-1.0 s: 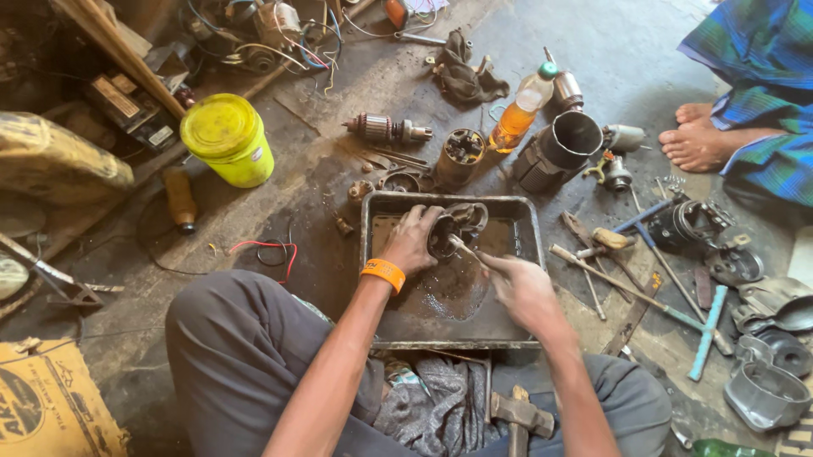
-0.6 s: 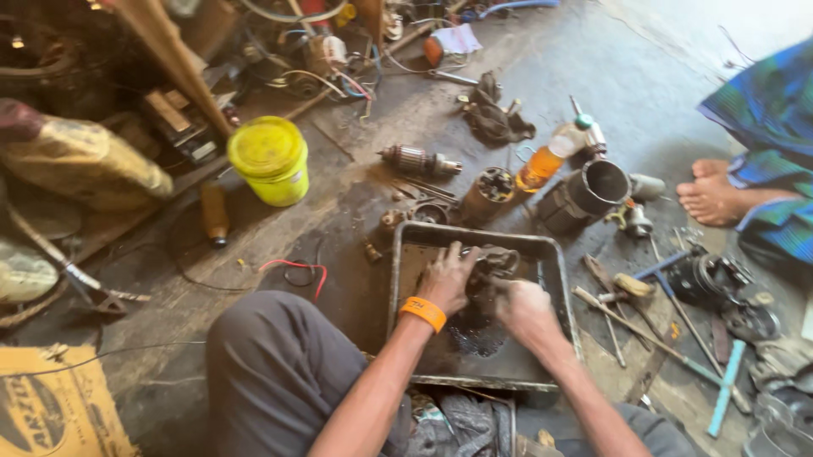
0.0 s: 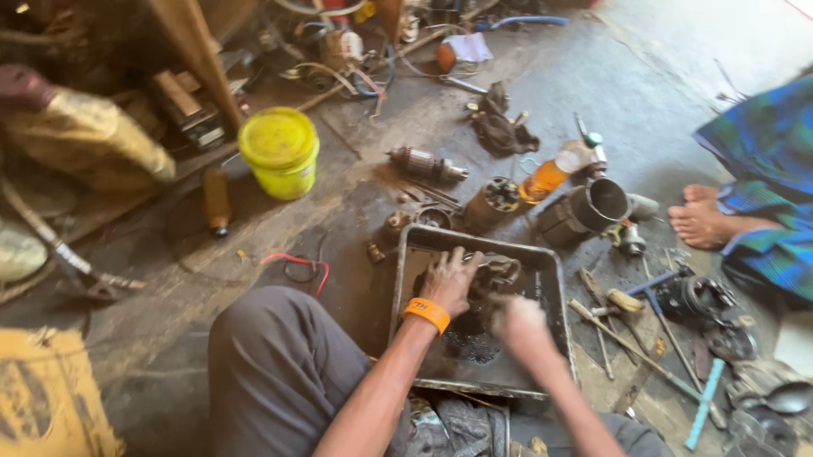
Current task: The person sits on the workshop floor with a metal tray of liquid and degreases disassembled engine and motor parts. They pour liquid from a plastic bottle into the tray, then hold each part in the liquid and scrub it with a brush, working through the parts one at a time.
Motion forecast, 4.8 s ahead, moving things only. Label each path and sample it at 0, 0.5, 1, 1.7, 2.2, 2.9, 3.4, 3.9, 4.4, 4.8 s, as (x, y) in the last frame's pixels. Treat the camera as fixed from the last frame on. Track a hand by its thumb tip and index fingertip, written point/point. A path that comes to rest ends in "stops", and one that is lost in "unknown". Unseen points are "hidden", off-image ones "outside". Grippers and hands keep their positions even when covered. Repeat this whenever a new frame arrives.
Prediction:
small scrubbing brush: (500, 305) (506, 316) (513, 315) (536, 227) (535, 216) (505, 305) (507, 307) (497, 310) (494, 319) (491, 302)
right hand: (496, 313)/(492, 299) (515, 340)/(510, 310) (523, 336)/(526, 317) (538, 238)/(544, 226) (542, 231)/(545, 221) (509, 319)/(512, 302) (513, 319)/(503, 299) (496, 319)/(487, 296) (499, 328)/(490, 305) (500, 321)/(493, 299)

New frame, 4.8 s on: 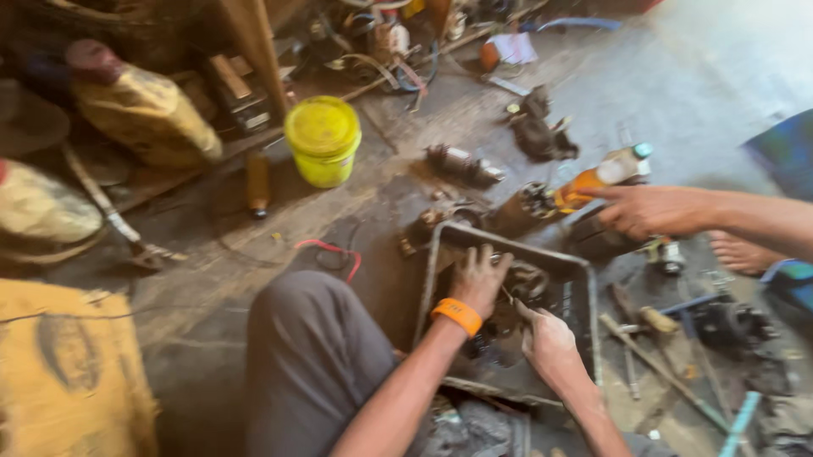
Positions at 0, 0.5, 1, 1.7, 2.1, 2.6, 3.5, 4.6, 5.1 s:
small scrubbing brush: (518, 308) (516, 310) (508, 328) (506, 329) (516, 318) (516, 326) (525, 321) (520, 312) (524, 318)
dark metal starter motor end housing: (518, 284) (516, 282) (517, 283) (516, 283) (517, 286) (519, 288) (502, 277) (521, 282) (522, 288)
left hand: (482, 290)/(507, 252) (482, 290)/(507, 252) (481, 290)/(507, 253) (480, 290)/(507, 256) (481, 291)/(507, 256) (484, 285)/(509, 255) (471, 289)/(498, 246) (497, 277)/(517, 248) (488, 295)/(516, 257)
right hand: (526, 329)/(521, 305) (525, 330)/(516, 300) (518, 343)/(511, 317) (516, 339)/(511, 320) (523, 327)/(517, 304) (522, 328)/(513, 304) (539, 349)/(532, 328) (522, 311)/(520, 296) (531, 317)/(524, 306)

